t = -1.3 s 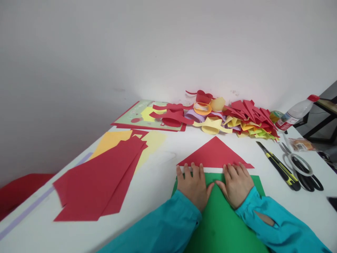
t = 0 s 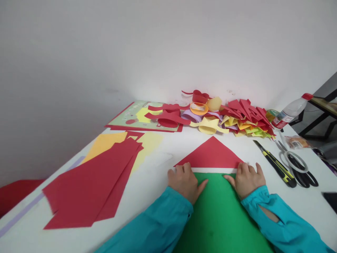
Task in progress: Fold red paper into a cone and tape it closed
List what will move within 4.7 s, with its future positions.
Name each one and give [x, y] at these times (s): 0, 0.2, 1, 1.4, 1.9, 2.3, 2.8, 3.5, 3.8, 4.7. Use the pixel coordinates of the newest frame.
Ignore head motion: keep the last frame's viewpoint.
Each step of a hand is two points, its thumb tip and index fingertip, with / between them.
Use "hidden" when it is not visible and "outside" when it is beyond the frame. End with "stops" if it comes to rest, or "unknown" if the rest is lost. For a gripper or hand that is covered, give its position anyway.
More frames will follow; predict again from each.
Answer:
left hand: [204, 178]/[190, 166] [205, 178]/[188, 167] [210, 182]/[195, 165] [209, 183]/[199, 161] [213, 188]/[210, 164] [214, 185]/[207, 166] [194, 171]/[187, 172] [213, 187]/[205, 169] [209, 184]/[193, 164] [216, 187]/[214, 167]
right hand: [224, 175]/[237, 167] [224, 175]/[239, 164] [222, 177]/[233, 161] [223, 178]/[234, 162] [215, 183]/[214, 165] [215, 175]/[216, 165] [218, 171]/[216, 167] [218, 173]/[216, 166] [218, 174]/[216, 166] [221, 172]/[220, 165]

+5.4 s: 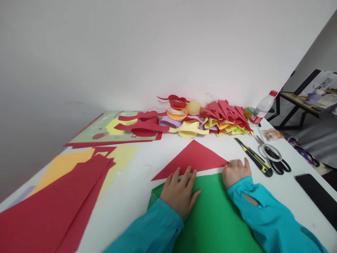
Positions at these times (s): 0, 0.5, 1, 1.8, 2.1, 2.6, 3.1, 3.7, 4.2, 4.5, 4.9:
red triangular paper sheet: [193, 157] [193, 157] [194, 157] [196, 156] [199, 156] [201, 155] [203, 151] [206, 148] [215, 145] [204, 155] [204, 157]
left hand: [197, 189]/[196, 171] [190, 179]/[194, 171] [192, 172]/[193, 171] [193, 175]/[198, 163] [184, 171]/[190, 157] [175, 170]/[179, 157] [169, 168]/[173, 150] [155, 156]/[154, 161] [211, 189]/[213, 173] [202, 185]/[202, 172] [195, 179]/[202, 181]
right hand: [226, 165]/[227, 169] [234, 155]/[234, 160] [201, 170]/[199, 166] [206, 174]/[200, 164] [213, 169]/[206, 157] [222, 169]/[216, 156] [224, 169]/[221, 156] [228, 161]/[229, 147] [224, 157]/[200, 152] [205, 173]/[187, 177] [203, 172]/[202, 174]

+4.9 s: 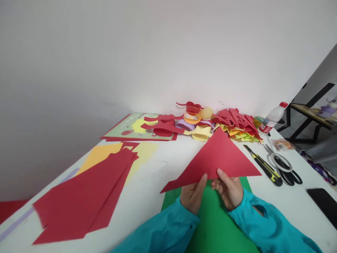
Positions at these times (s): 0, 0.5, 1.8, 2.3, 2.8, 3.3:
red triangular paper sheet: [217, 157] [214, 160] [205, 162] stops
left hand: [210, 176]/[214, 179] [210, 174]/[212, 185] [210, 174]/[209, 188] [210, 174]/[209, 192] [209, 174]/[206, 196] unknown
right hand: [216, 170]/[215, 173] [214, 172]/[212, 185] [219, 169]/[212, 184] [211, 176]/[209, 188] [213, 175]/[208, 191] [214, 176]/[210, 194]

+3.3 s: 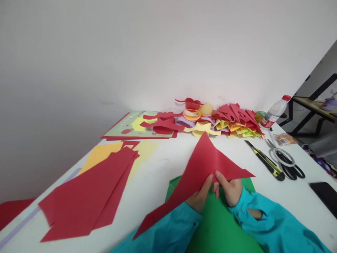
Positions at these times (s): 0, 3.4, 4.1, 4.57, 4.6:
red triangular paper sheet: [206, 160] [186, 170] [193, 166] [198, 163] [198, 164]
right hand: [216, 172]/[212, 190] [218, 171]/[210, 165] [213, 175]/[213, 187] [214, 175]/[217, 196] [214, 175]/[217, 196]

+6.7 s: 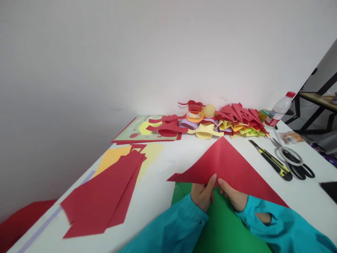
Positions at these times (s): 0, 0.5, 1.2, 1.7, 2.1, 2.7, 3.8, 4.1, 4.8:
red triangular paper sheet: [223, 164] [228, 166] [234, 166] [238, 168] [236, 168] [235, 168] [217, 160] stops
left hand: [217, 174]/[214, 193] [215, 174]/[212, 198] [217, 174]/[216, 196] [216, 172]/[214, 192] [214, 171]/[213, 197] [201, 165]/[205, 191] [203, 170]/[207, 155] [208, 171]/[213, 156] [210, 173]/[217, 159]
right hand: [218, 178]/[223, 194] [218, 179]/[222, 195] [220, 178]/[222, 198] [218, 178]/[220, 197] [218, 179]/[220, 196] [218, 178]/[220, 195] [225, 163]/[227, 154] [225, 171]/[224, 151] [227, 168]/[222, 154]

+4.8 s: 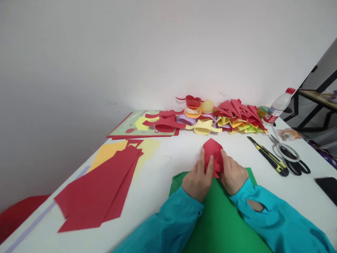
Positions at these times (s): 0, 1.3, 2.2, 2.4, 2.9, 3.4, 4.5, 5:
red triangular paper sheet: [213, 155] [214, 160] [215, 156] [214, 155] [213, 159] [212, 162] [215, 159] [222, 155]
left hand: [207, 168]/[215, 155] [206, 167]/[208, 160] [213, 179]/[213, 165] [211, 175]/[213, 164] [211, 173]/[212, 163] [209, 171]/[213, 166] [209, 172]/[212, 166] [216, 174]/[217, 177]
right hand: [224, 164]/[220, 150] [217, 176]/[211, 167] [226, 178]/[217, 171] [226, 177]/[218, 170] [226, 176]/[219, 170] [222, 172]/[218, 167] [221, 180]/[215, 176] [228, 183]/[219, 177]

